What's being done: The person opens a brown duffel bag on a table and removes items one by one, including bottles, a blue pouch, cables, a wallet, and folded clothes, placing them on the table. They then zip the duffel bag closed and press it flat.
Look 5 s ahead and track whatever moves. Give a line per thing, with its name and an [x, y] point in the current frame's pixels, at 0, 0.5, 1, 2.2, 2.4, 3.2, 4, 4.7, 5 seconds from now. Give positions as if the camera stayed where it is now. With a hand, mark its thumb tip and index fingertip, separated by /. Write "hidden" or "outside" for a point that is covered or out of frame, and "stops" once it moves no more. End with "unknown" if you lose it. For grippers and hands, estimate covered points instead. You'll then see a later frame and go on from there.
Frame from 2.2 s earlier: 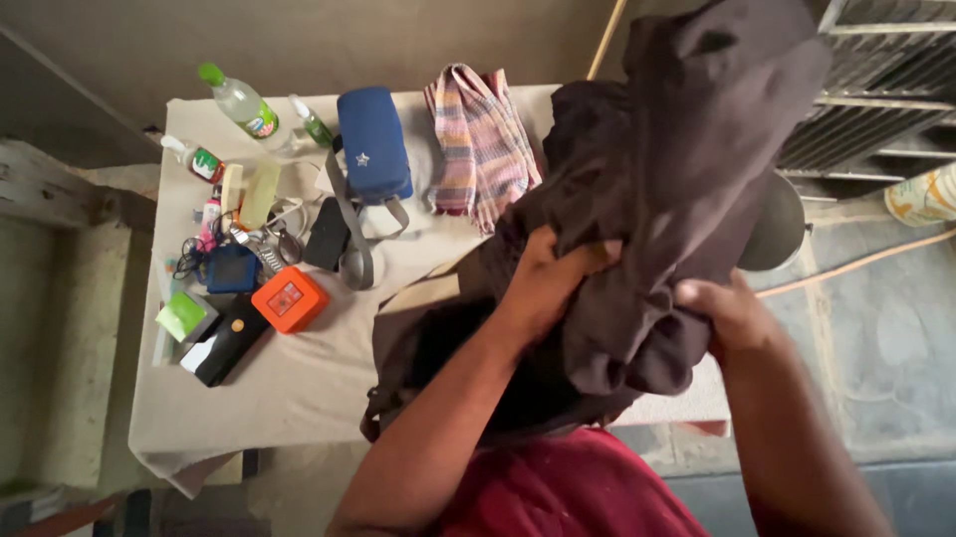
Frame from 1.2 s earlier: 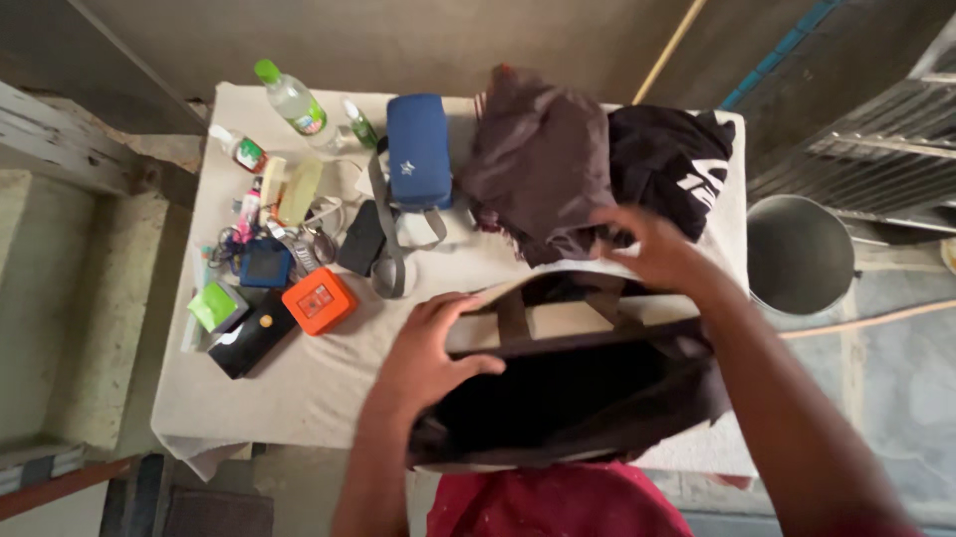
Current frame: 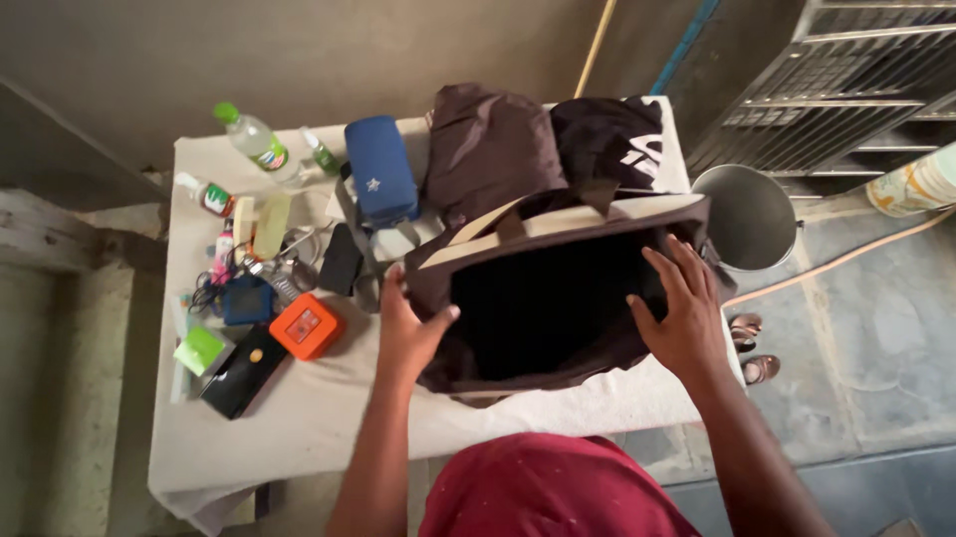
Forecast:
brown duffel bag with beige panels: [556, 298] [581, 293] [586, 297] [568, 300] [568, 298] [560, 297] [556, 301] stops
left hand: [455, 309]/[402, 261] [473, 346]/[454, 348] [452, 347]/[456, 359] [465, 352]/[446, 327] [483, 345]/[472, 326] [455, 353]/[448, 335] [476, 331]/[474, 315] [478, 328]/[467, 312] [539, 304]/[538, 292]
right hand: [632, 300]/[650, 247] [531, 365]/[529, 327] [473, 378]/[482, 343] [504, 336]/[514, 335] [500, 333]/[509, 331] [505, 323]/[519, 322] [504, 314]/[511, 310] [589, 277]/[595, 279] [574, 289]/[580, 288]

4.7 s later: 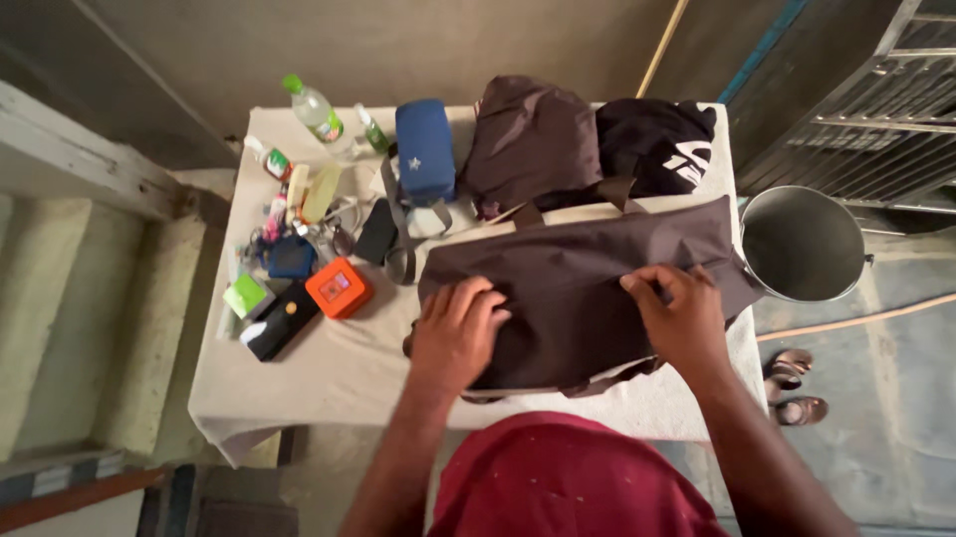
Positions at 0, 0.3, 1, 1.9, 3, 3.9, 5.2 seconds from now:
brown duffel bag with beige panels: [580, 295] [578, 293] [554, 294] [545, 301] [637, 307] [585, 240] [646, 266]
left hand: [509, 314]/[500, 297] [572, 299]/[572, 287] [542, 303]/[536, 296] [513, 307]/[505, 290] [551, 303]/[526, 305] [527, 315]/[500, 282] [514, 330]/[511, 307]
right hand: [628, 280]/[635, 283] [611, 289]/[617, 289] [686, 269]/[696, 277] [709, 300]/[711, 293] [746, 320]/[758, 297] [678, 232]/[667, 224] [668, 368]/[664, 346]

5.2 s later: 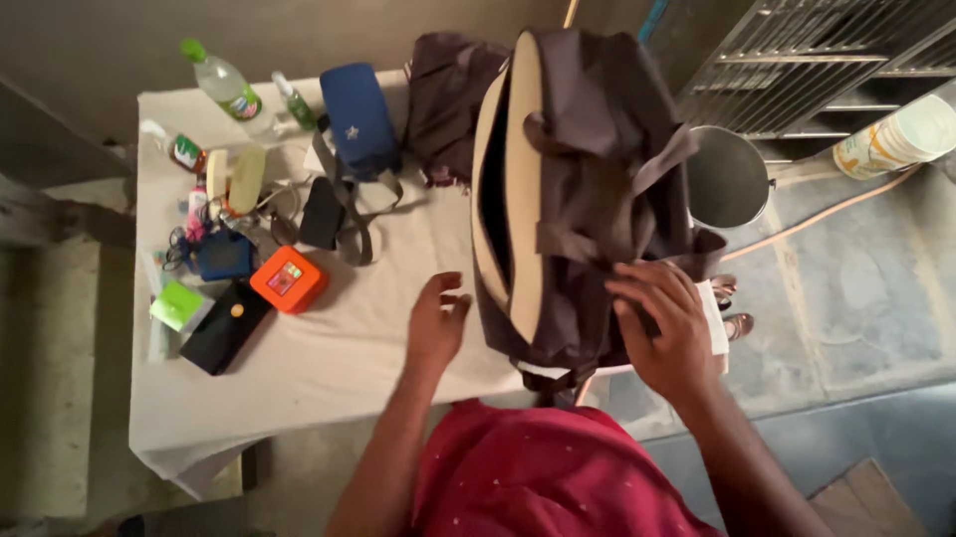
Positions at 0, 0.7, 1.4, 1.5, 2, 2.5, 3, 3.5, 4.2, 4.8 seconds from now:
brown duffel bag with beige panels: [586, 209] [629, 212] [641, 237] [641, 237] [624, 224] [609, 204] [587, 183] [579, 181] [592, 200] [609, 211]
left hand: [465, 299]/[458, 277] [539, 294]/[550, 281] [568, 155]/[569, 113] [572, 170]/[572, 127] [558, 330]/[541, 285] [576, 347]/[546, 294] [566, 329]/[559, 320] [534, 337]/[534, 316] [548, 341]/[545, 323] [541, 296]/[538, 294]
right hand: [619, 303]/[613, 283] [631, 291]/[640, 244] [626, 208]/[646, 147] [631, 212]/[646, 152] [590, 269]/[614, 210] [582, 316]/[573, 262] [571, 293]/[556, 240] [559, 306]/[550, 243] [570, 327]/[571, 274] [594, 345]/[594, 281]

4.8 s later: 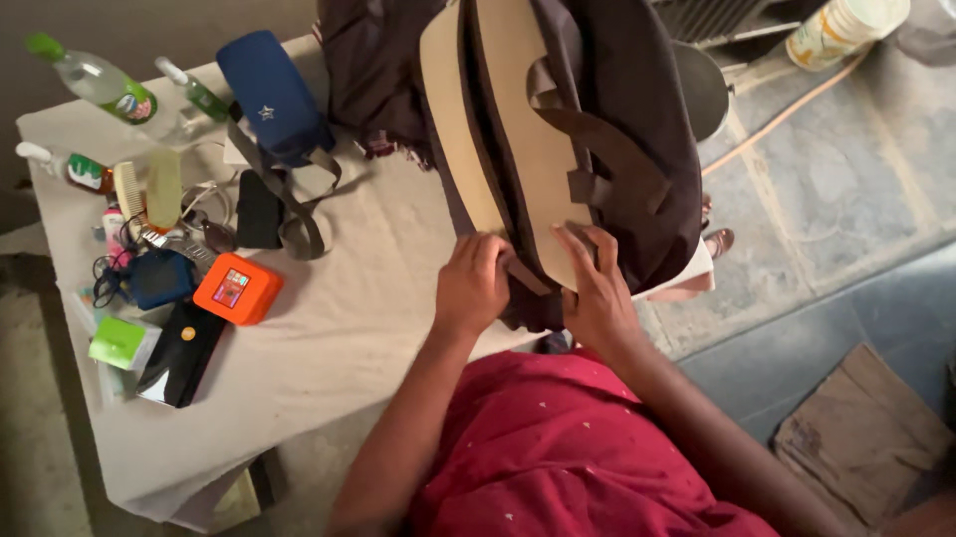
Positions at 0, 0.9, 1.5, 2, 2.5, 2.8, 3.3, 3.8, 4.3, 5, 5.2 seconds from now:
brown duffel bag with beige panels: [560, 149] [569, 163] [575, 165] [580, 169] [588, 174] [577, 169] [548, 166] [494, 161] [489, 160] [499, 148] [485, 159]
left hand: [508, 254]/[504, 253] [504, 225]/[499, 221] [488, 149]/[485, 145] [488, 124]/[483, 120] [482, 61]/[479, 58] [497, 147]/[470, 111] [529, 247]/[493, 206] [514, 260]/[450, 219] [448, 334]/[452, 333] [405, 325]/[387, 324] [376, 319]/[350, 299]
right hand: [572, 293]/[559, 226] [552, 282]/[558, 230] [561, 303]/[569, 261] [525, 252]/[533, 203] [527, 258]/[533, 214] [543, 270]/[558, 233] [637, 204]/[657, 185] [561, 197]/[569, 185] [586, 186]/[593, 184] [620, 177]/[618, 156] [588, 202]/[583, 174]

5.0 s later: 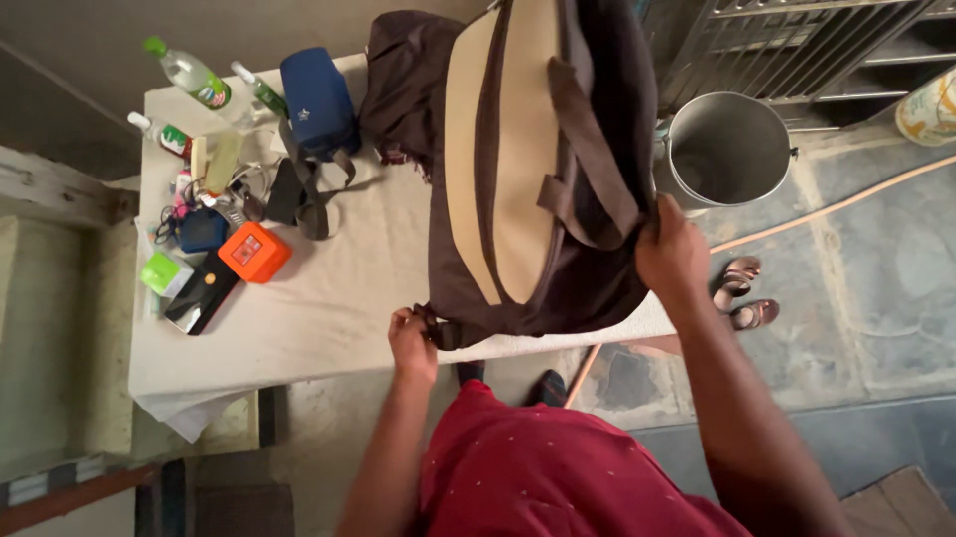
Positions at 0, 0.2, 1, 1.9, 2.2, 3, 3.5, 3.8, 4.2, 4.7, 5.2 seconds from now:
brown duffel bag with beige panels: [541, 172] [520, 179] [518, 202] [547, 214] [548, 225] [572, 247] [536, 230] [533, 218] [518, 210] [521, 197] [527, 207]
left hand: [428, 316]/[411, 311] [396, 303]/[378, 280] [418, 188]/[429, 199] [461, 164]/[472, 155] [473, 137]/[486, 145] [435, 83]/[444, 84] [552, 72]/[566, 46] [580, 203]/[587, 184] [560, 214]/[553, 139] [556, 263]/[581, 217] [537, 265]/[526, 233]
right hand: [651, 219]/[654, 199] [612, 238]/[614, 210] [591, 274]/[585, 237] [603, 218]/[644, 181] [534, 169]/[586, 105] [631, 212]/[626, 156] [549, 167]/[567, 129] [630, 143]/[603, 147] [576, 147]/[550, 155] [652, 17]/outside [591, 214]/[607, 227]

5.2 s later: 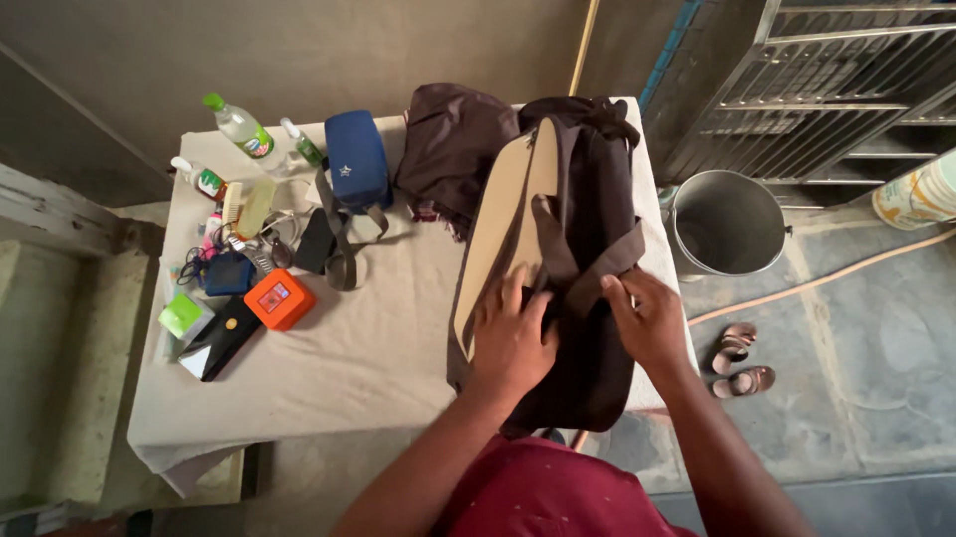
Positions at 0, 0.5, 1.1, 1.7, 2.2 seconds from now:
brown duffel bag with beige panels: [545, 268] [533, 263] [543, 255] [532, 267] [560, 292]
left hand: [553, 325]/[544, 294] [563, 378]/[526, 312] [459, 307]/[459, 250] [466, 277]/[477, 219] [489, 309]/[483, 303]
right hand: [606, 279]/[620, 292] [622, 266]/[591, 243] [622, 247]/[598, 242] [573, 317]/[565, 281] [744, 350]/[747, 330]

